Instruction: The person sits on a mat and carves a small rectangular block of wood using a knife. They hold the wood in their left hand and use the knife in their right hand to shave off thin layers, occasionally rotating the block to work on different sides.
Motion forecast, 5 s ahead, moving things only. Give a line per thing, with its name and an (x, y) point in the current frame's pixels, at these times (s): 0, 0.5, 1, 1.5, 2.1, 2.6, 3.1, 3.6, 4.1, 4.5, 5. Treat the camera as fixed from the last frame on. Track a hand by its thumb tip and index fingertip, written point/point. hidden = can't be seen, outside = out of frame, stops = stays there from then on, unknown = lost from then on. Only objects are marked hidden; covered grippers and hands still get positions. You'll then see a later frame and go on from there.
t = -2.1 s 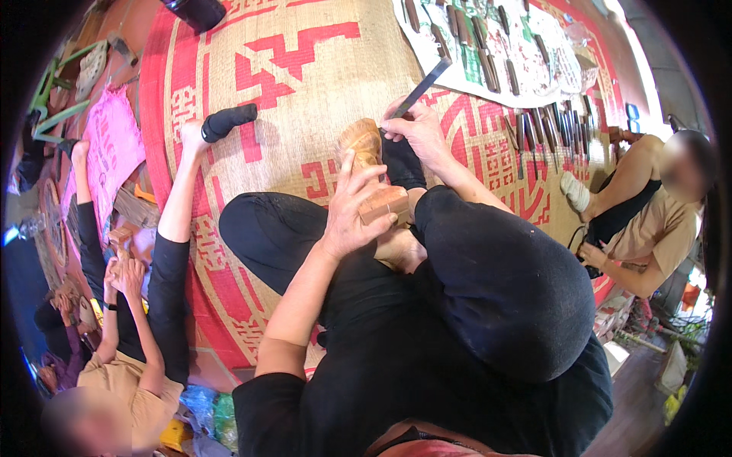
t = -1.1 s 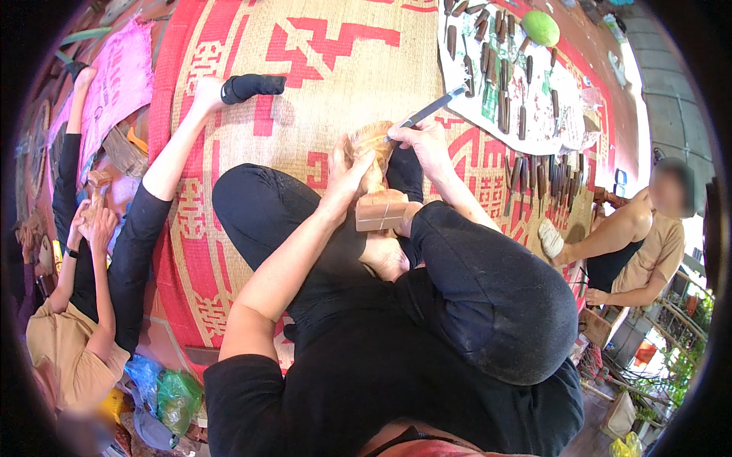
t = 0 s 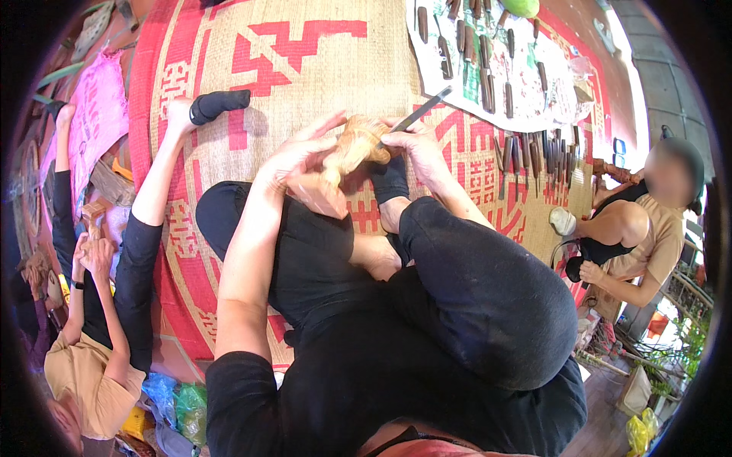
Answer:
carved wooden figurine with block base: (343, 162) (354, 125) (350, 132) (348, 135) (351, 136) (352, 140) stops
flat steel carving knife: (417, 113) (438, 116) (429, 114) (423, 109) (427, 103) (413, 98) (420, 97) (419, 99) (413, 102) (412, 102) (420, 99)
left hand: (335, 135)/(346, 113) (291, 106)/(329, 96) (290, 113)/(319, 109) (293, 111)/(328, 115) (298, 112)/(332, 113) (301, 115)/(329, 113) (303, 117)/(330, 115) (313, 126)/(343, 122) (316, 127)/(346, 124) (313, 122)/(340, 118) (311, 120)/(338, 117)
right hand: (388, 138)/(384, 125) (400, 125)/(399, 119) (395, 122)/(396, 114) (390, 118)/(389, 114) (395, 114)/(394, 109) (387, 115)/(382, 109) (388, 116)/(382, 109) (393, 119)/(387, 111) (390, 125)/(386, 117) (389, 123)/(386, 116) (391, 118)/(388, 111)

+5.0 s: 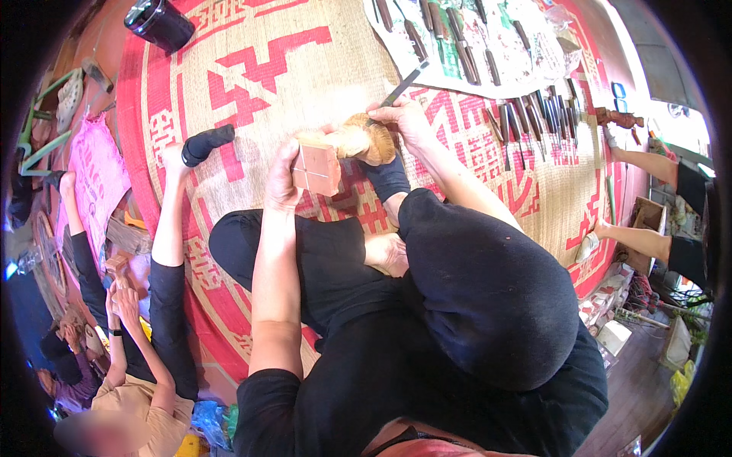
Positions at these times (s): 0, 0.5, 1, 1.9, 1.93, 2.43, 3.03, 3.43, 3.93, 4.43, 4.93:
carved wooden figurine with block base: (342, 150) (340, 146) (337, 144) (339, 139) stops
flat steel carving knife: (399, 90) (401, 95) (402, 101) (409, 103) (410, 101) (403, 103) (413, 104) (414, 104) (412, 104) (408, 105) (415, 105)
left hand: (292, 140)/(319, 129) (287, 138)/(312, 128) (281, 134)/(304, 126) (279, 133)/(306, 122) (279, 133)/(306, 122) (278, 133)/(302, 120) (280, 132)/(304, 119) (280, 132)/(303, 119) (277, 132)/(303, 119) (279, 130)/(306, 118) (284, 129)/(309, 116)

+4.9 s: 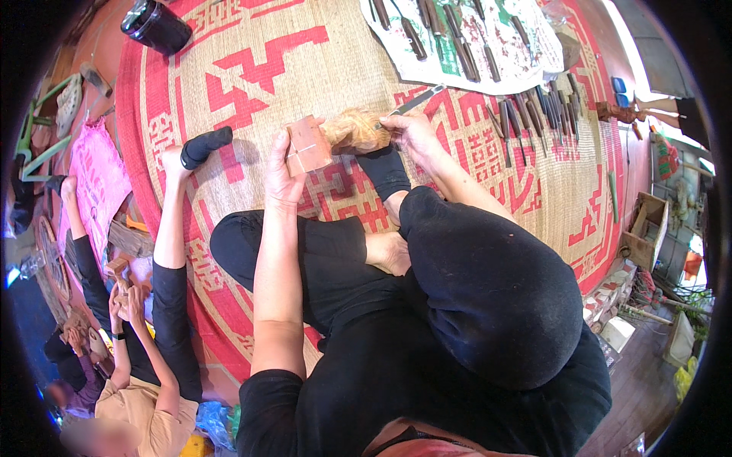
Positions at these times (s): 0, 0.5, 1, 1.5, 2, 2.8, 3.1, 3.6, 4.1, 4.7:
carved wooden figurine with block base: (334, 136) (348, 131) (322, 137) (323, 137) (323, 139) (323, 137) (324, 136) (325, 136) (341, 141) (331, 135)
left hand: (280, 131)/(306, 118) (268, 157)/(261, 143) (265, 136)/(288, 120) (264, 135)/(290, 121) (264, 134)/(288, 120) (266, 133)/(291, 118) (266, 133)/(291, 118) (268, 132)/(292, 118) (295, 147)/(305, 131) (294, 134)/(300, 116)
right hand: (383, 118)/(381, 117) (398, 122)/(391, 116) (379, 132)/(372, 123) (378, 129)/(375, 125) (382, 130)/(380, 127) (382, 129)/(381, 127) (380, 128)/(378, 128) (382, 124)/(381, 121) (389, 128)/(386, 125) (387, 117)/(390, 116)

